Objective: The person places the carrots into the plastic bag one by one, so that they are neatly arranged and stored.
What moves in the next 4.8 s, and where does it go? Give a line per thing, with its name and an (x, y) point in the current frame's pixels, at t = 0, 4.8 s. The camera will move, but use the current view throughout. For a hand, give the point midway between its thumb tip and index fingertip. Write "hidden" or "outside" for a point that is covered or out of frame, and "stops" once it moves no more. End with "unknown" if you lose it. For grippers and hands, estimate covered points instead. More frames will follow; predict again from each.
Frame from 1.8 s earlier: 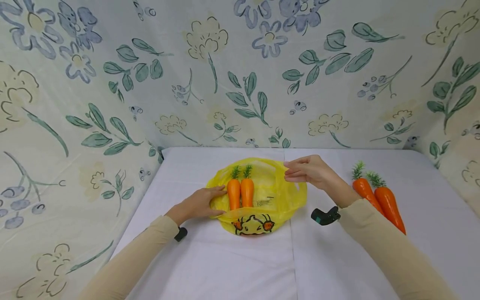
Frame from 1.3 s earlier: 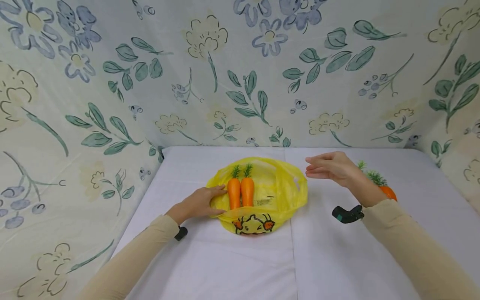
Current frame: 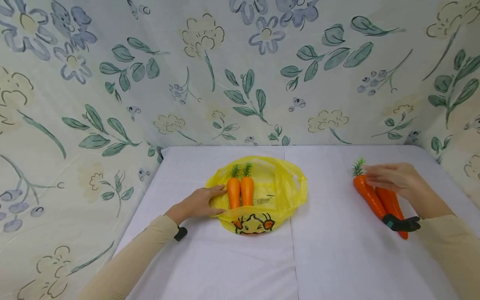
orange toy carrot: (392, 208) (375, 191)
right hand: (371, 169) (386, 183)

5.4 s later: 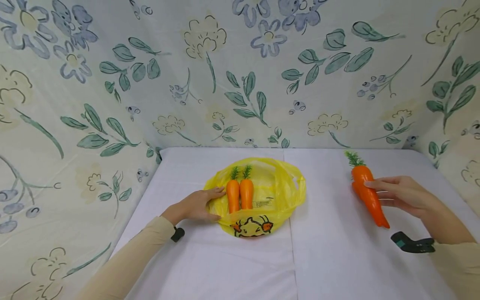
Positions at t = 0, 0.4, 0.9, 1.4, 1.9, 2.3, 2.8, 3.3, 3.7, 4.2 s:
orange toy carrot: (367, 193) (356, 193) (339, 193) (324, 192) (306, 193) (294, 194) (285, 195) (278, 197) (275, 195) (271, 191)
right hand: (375, 184) (362, 184) (343, 184) (325, 183) (306, 183) (295, 184) (285, 187) (279, 190) (276, 190) (272, 185)

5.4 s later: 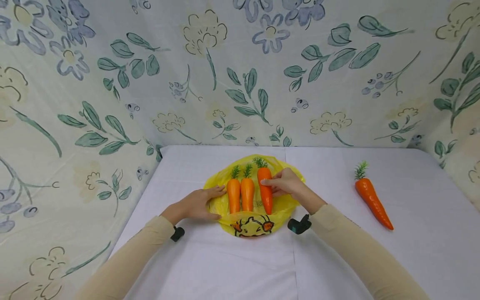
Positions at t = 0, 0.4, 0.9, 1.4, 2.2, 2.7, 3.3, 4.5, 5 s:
orange toy carrot: (265, 189) (264, 190) (262, 193) stops
right hand: (270, 183) (268, 186) (267, 190) (266, 192) (262, 197) (261, 197) (263, 196) (290, 160) (316, 151)

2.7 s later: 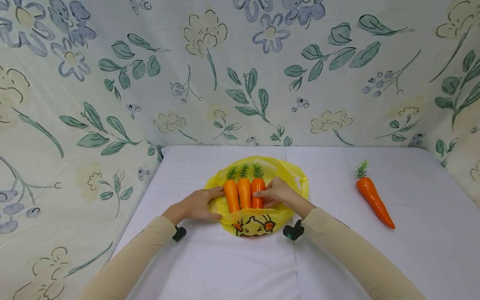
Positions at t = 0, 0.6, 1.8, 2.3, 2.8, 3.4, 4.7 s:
right hand: (262, 197) (264, 195) (291, 159) (317, 151) (345, 153) (375, 167) (381, 189)

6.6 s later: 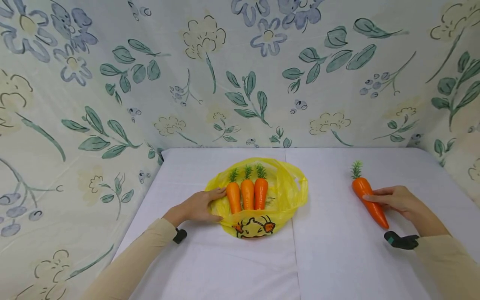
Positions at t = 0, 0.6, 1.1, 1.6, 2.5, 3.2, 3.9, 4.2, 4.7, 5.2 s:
orange toy carrot: (369, 201) (366, 196) (357, 193) (349, 191) (329, 193) (310, 196) (297, 201) (294, 201) (291, 200) (285, 199)
right hand: (377, 195) (375, 192) (366, 188) (357, 185) (333, 187) (312, 190) (298, 195) (294, 197) (292, 196) (286, 196)

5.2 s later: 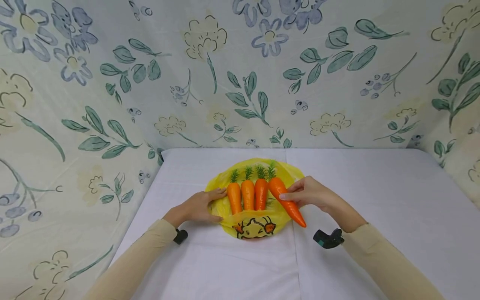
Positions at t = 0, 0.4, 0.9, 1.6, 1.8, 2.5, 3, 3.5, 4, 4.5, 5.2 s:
orange toy carrot: (286, 199) (284, 200) (284, 200) (281, 196) (280, 195) (278, 192) (276, 191) stops
right hand: (286, 197) (284, 198) (285, 201) (283, 197) (283, 195) (282, 191) (280, 189) (279, 190) stops

